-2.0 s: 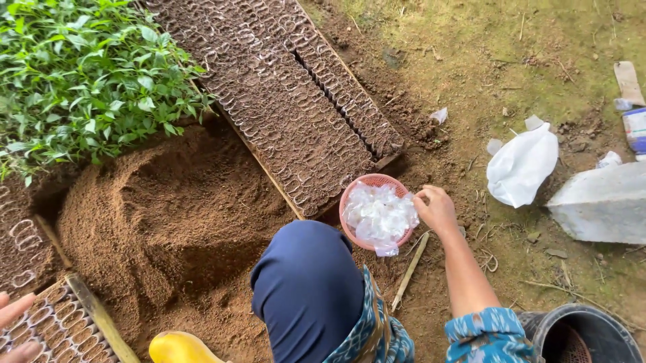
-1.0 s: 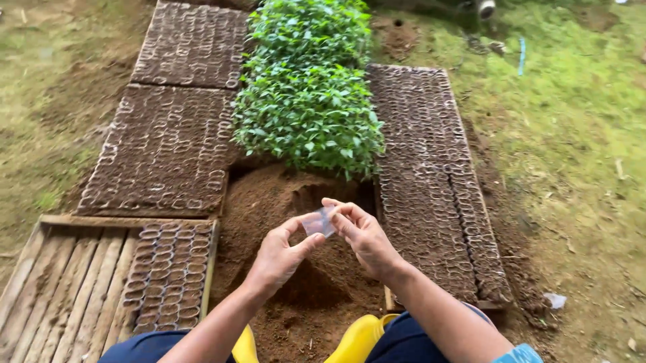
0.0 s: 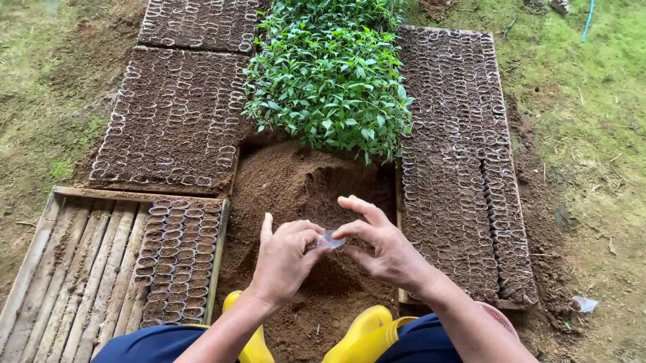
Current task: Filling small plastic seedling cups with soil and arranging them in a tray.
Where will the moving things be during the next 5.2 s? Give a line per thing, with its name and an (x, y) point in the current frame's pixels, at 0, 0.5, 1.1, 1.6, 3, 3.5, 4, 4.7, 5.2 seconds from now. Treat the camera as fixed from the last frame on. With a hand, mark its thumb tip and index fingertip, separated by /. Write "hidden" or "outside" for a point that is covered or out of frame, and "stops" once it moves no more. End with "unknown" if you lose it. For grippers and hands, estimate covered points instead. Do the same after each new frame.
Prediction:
small translucent plastic seedling cup: (330, 240) (336, 235) (341, 256) (341, 240) hidden (309, 205) (303, 204) (308, 205) (311, 205)
left hand: (330, 249)/(325, 246) (330, 242)/(328, 231) (333, 250)/(333, 250) (333, 244)/(329, 245) (319, 257)/(324, 259) (293, 205)/(294, 212) (287, 206)/(292, 213) (296, 210)/(298, 216) (294, 210)/(297, 215)
right hand: (343, 252)/(334, 239) (347, 248)/(346, 244) (345, 257)/(341, 251) (346, 251)/(345, 248) (359, 248)/(334, 253) (356, 233)/(352, 236) (335, 220)/(333, 231) (317, 178)/(313, 189) (319, 171)/(319, 177)

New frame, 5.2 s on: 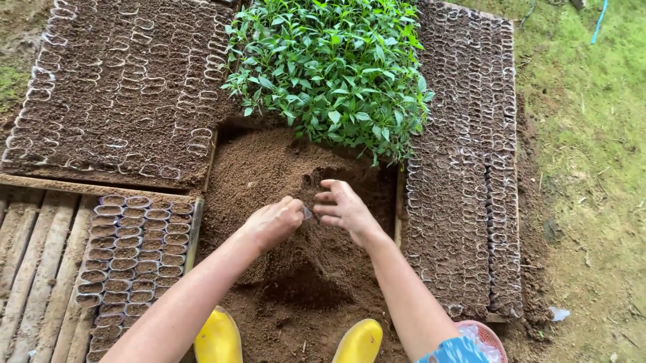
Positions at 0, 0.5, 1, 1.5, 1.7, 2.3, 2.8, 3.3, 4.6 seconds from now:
small translucent plastic seedling cup: (306, 213) (304, 214) (303, 214) (302, 214) (302, 215) (302, 215) (315, 214) (335, 213) (337, 318)
left hand: (286, 218)/(288, 223) (288, 216)/(292, 222) (290, 217)/(297, 223) (287, 218)/(292, 224) (290, 217)/(291, 225) (290, 219)/(290, 224) (291, 219)/(289, 223) (324, 240)/(337, 172) (351, 346)/(354, 311)
right hand: (327, 183)/(321, 185) (323, 213)/(321, 214) (327, 191)/(319, 200) (327, 177)/(322, 174) (323, 193)/(326, 187) (318, 213)/(316, 205) (306, 225)/(295, 215) (354, 226)/(346, 216) (351, 340)/(347, 327)

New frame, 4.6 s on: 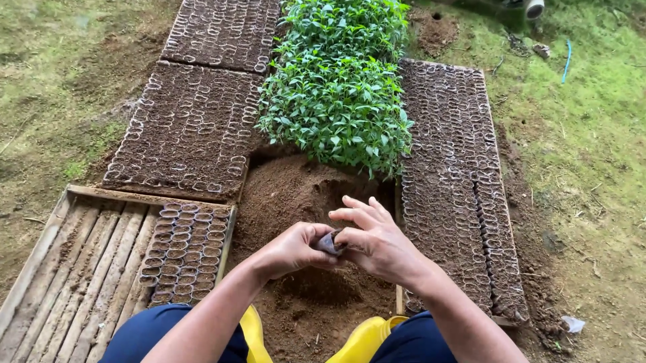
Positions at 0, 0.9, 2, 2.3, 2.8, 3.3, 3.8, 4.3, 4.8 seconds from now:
small translucent plastic seedling cup: (330, 243) (343, 245) (307, 199) (302, 194) (297, 192) (304, 193) (301, 193) (316, 211) (339, 222)
left hand: (340, 262)/(343, 245) (334, 237)/(353, 233) (316, 220)/(322, 188) (313, 210)/(316, 184) (310, 207)/(309, 186) (318, 208)/(315, 183) (314, 204)/(310, 182) (325, 219)/(325, 193) (346, 240)/(348, 212)
right hand: (340, 257)/(336, 246) (359, 240)/(346, 240) (351, 251)/(351, 244) (359, 249)/(362, 252) (369, 229)/(367, 219) (363, 242)/(361, 242) (310, 247)/(310, 234) (325, 246)/(336, 243) (375, 178)/(367, 184)

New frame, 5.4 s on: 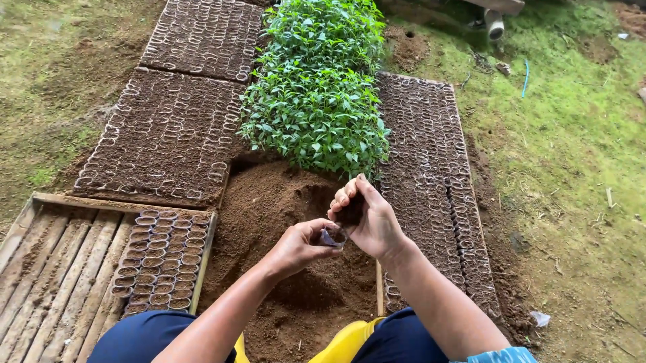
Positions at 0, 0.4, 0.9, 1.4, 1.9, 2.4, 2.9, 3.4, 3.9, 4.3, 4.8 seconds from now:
small translucent plastic seedling cup: (331, 237) (328, 235) (324, 230) (324, 230) (321, 244) (329, 235) (325, 231) (317, 234) (307, 225) (296, 219) (307, 223)
left hand: (340, 256)/(342, 231) (340, 250)/(341, 227) (335, 248)/(333, 232) (335, 247)/(336, 231) (334, 261)/(336, 244) (318, 227)/(339, 232) (322, 233)/(330, 225) (327, 250)/(339, 231) (320, 237)/(322, 223) (305, 233)/(305, 211) (319, 236)/(322, 214)
right hand: (361, 175)/(350, 195) (356, 186)/(342, 198) (357, 235)/(323, 229) (345, 238)/(333, 226) (331, 253)/(330, 248) (341, 234)/(338, 232) (362, 229)/(332, 220) (355, 241)/(318, 226) (342, 220)/(313, 210) (317, 236)/(319, 228) (320, 244)/(323, 239)

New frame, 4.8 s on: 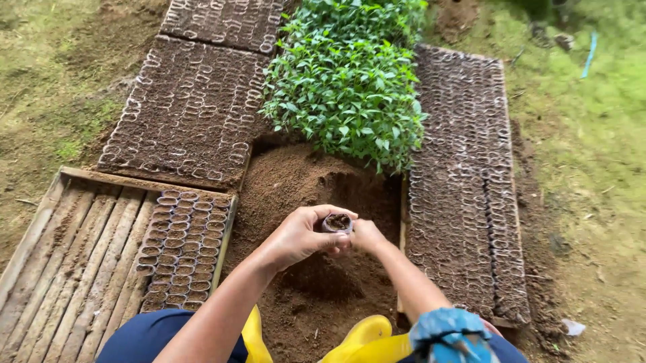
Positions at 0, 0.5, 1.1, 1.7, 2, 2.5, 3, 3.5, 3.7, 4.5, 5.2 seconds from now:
small translucent plastic seedling cup: (337, 225) (357, 248) (360, 245) (355, 244) (347, 242) (341, 224) (333, 221) (351, 234) (361, 244) (356, 239) (356, 240)
left hand: (350, 242)/(353, 216) (366, 266)/(371, 241) (370, 265)/(370, 248) (365, 261)/(367, 244) (366, 262)/(366, 252) (344, 240)/(347, 215) (343, 233)/(343, 212) (360, 251)/(363, 229) (367, 264)/(372, 239) (365, 260)/(371, 232) (361, 254)/(363, 239)
right hand: (345, 235)/(348, 230) (411, 191)/(400, 199) (387, 220)/(368, 214) (399, 250)/(356, 237) (391, 260)/(347, 242) (374, 215)/(354, 203) (323, 240)/(330, 218) (376, 195)/(367, 191) (406, 185)/(385, 200) (394, 244)/(353, 227) (377, 253)/(355, 236)

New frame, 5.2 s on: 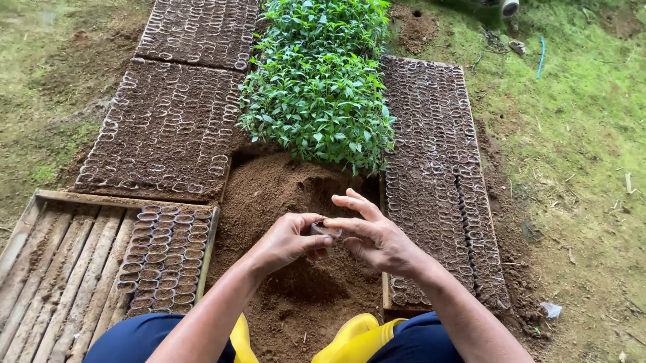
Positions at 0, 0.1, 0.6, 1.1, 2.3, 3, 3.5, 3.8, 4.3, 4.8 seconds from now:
small translucent plastic seedling cup: (326, 231) (324, 231) (337, 248) (332, 239) (312, 217) (328, 227) (332, 235) (333, 234) (327, 242) (339, 229)
left hand: (332, 243)/(334, 230) (333, 244)/(336, 230) (328, 236)/(352, 240) (334, 248)/(336, 234) (323, 227)/(322, 205) (334, 240)/(334, 225) (339, 252)/(342, 236) (342, 251)/(347, 233) (339, 243)/(341, 237) (335, 226)/(348, 219)
right hand: (346, 241)/(324, 225) (341, 243)/(327, 231) (351, 239)/(350, 237) (362, 237)/(332, 223) (328, 240)/(324, 235) (347, 213)/(340, 210) (344, 217)/(327, 213) (362, 235)/(325, 219) (360, 248)/(320, 230) (351, 231)/(347, 224)

